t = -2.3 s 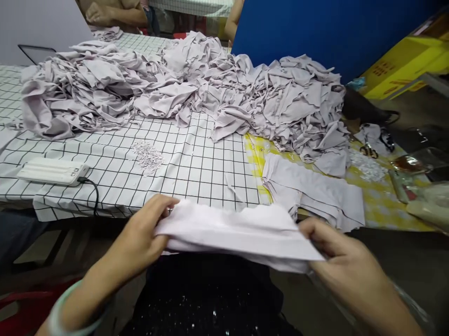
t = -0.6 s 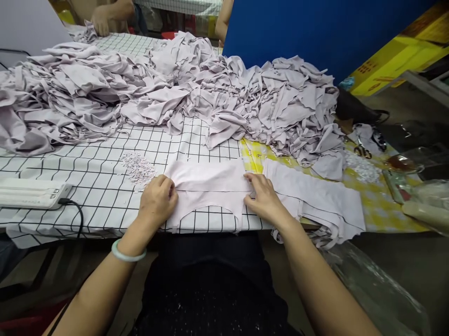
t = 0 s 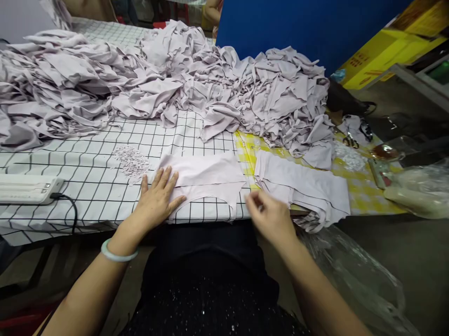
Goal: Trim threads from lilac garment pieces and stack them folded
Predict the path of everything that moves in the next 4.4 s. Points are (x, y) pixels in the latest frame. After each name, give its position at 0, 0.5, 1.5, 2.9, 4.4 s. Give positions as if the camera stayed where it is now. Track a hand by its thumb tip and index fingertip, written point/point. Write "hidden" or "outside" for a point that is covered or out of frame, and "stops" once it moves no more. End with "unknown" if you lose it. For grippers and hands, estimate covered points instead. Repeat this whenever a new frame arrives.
lilac strapped garment: (202, 177) (199, 179) (198, 171) (195, 168) (200, 184)
left hand: (182, 196)/(179, 174) (232, 213)/(244, 209) (233, 183)/(230, 184) (214, 175)/(216, 177) (162, 219)/(177, 217)
right hand: (247, 199)/(248, 205) (249, 243)/(244, 236) (230, 188)/(225, 198) (224, 173)/(221, 177) (162, 245)/(161, 253)

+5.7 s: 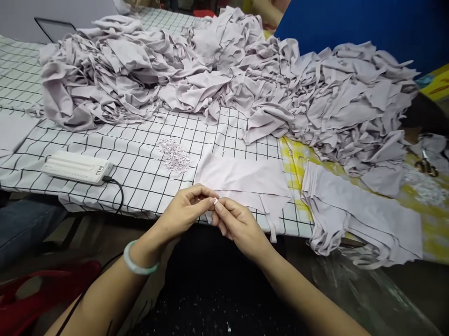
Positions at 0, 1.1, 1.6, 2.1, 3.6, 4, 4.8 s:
lilac strapped garment: (242, 181) (246, 170) (244, 170) (246, 175) (244, 186) (246, 183) (435, 277)
left hand: (217, 199)/(221, 200) (224, 178)/(224, 184) (223, 178)/(223, 184) (219, 186)/(226, 177) (214, 186)/(207, 155) (210, 160)/(205, 159) (297, 204)/(290, 185)
right hand: (214, 203)/(214, 220) (229, 175)/(224, 185) (226, 179)/(225, 188) (233, 196)/(225, 203) (278, 169)/(283, 171) (276, 168)/(282, 172) outside

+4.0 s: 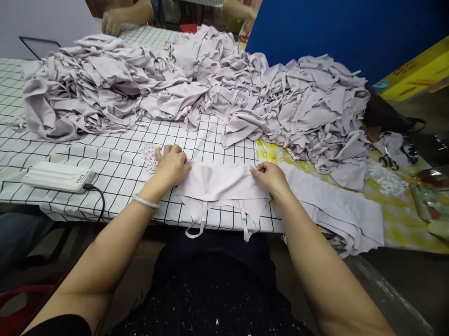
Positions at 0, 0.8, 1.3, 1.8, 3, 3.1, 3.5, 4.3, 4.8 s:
lilac strapped garment: (223, 187) (295, 234) (328, 201) (325, 199) (330, 199) (315, 195) (311, 194) (333, 209) (333, 209)
lilac strapped garment: (243, 127) (243, 127) (243, 127) (243, 127) (243, 127) (243, 127) (243, 127) (237, 129) (218, 166)
left hand: (191, 166)/(186, 165) (242, 202)/(242, 186) (311, 177)/(307, 169) (312, 179)/(315, 175) (379, 218)/(373, 215) (379, 225)/(382, 216) (366, 226)/(368, 210) (230, 158)/(229, 149) (208, 161)/(212, 158)
right hand: (252, 171)/(257, 174) outside (421, 209)/(412, 211) (384, 202)/(393, 189) (415, 251)/(404, 251) (363, 255)/(361, 257) (374, 281)/(370, 275) (247, 136)/(249, 122) (221, 200)/(214, 200)

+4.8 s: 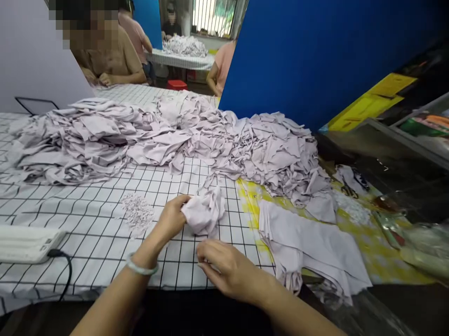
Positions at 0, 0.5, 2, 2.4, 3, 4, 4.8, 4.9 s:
lilac strapped garment: (204, 211) (196, 229) (218, 271) (244, 297) (213, 222) (204, 230) (213, 225) (209, 225)
left hand: (193, 210)/(197, 206) (155, 239)/(171, 229) (189, 224)/(185, 214) (158, 266)/(154, 277) (157, 226)/(167, 220) (171, 240)/(165, 224) (193, 233)/(199, 223) (220, 255)/(229, 249)
right hand: (206, 260)/(198, 262) (234, 229)/(222, 222) (257, 333)/(250, 331) (285, 245)/(282, 235) (265, 219)/(265, 214) (246, 234)/(242, 215) (252, 291)/(248, 289) (241, 308)/(240, 295)

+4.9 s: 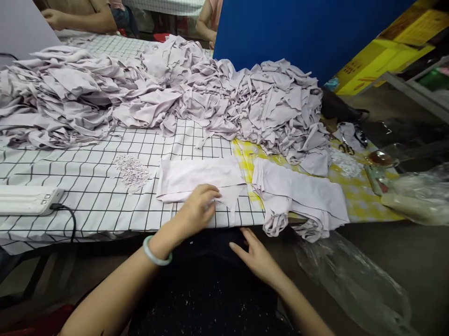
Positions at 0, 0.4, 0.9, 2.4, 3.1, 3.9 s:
left hand: (211, 200)/(219, 196) (233, 216)/(241, 217) (236, 218)/(239, 225) (217, 181)/(223, 181) (219, 176)/(221, 181) (220, 176)/(221, 181)
right hand: (231, 241)/(230, 234) (258, 245)/(251, 231) (247, 165)/(242, 169) (230, 174)/(228, 180) (224, 170)/(224, 178) (225, 172)/(224, 180)

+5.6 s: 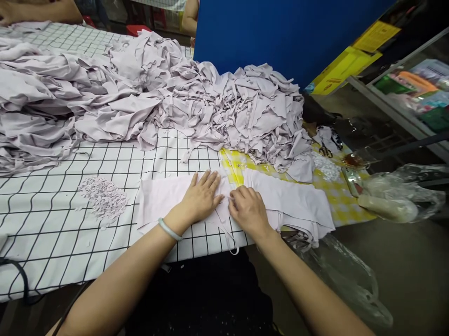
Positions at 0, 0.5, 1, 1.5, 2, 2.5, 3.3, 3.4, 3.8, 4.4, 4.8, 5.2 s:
lilac strapped garment: (184, 200) (187, 199) (185, 211) (179, 222) (175, 221) (181, 208) (171, 216) (172, 219) (177, 222) (182, 214) (186, 200) (186, 197)
left hand: (220, 196)/(220, 178) (212, 204)/(207, 180) (134, 237)/(144, 225) (141, 261)/(156, 247) (166, 257)/(169, 260) (165, 255)/(168, 255) (154, 244)/(162, 239) (156, 245)/(161, 243) (166, 269)/(169, 264) (168, 245)/(173, 245) (172, 214)/(178, 216) (172, 217)/(180, 212)
right hand: (234, 198)/(231, 199) (216, 195)/(218, 176) (181, 277)/(179, 258) outside (194, 227)/(178, 240) (160, 240)/(164, 244) (157, 242)/(156, 245) (157, 253)/(157, 258) (166, 273)/(167, 274) (173, 259)/(178, 260) (178, 223)/(184, 225) (181, 210)/(187, 212)

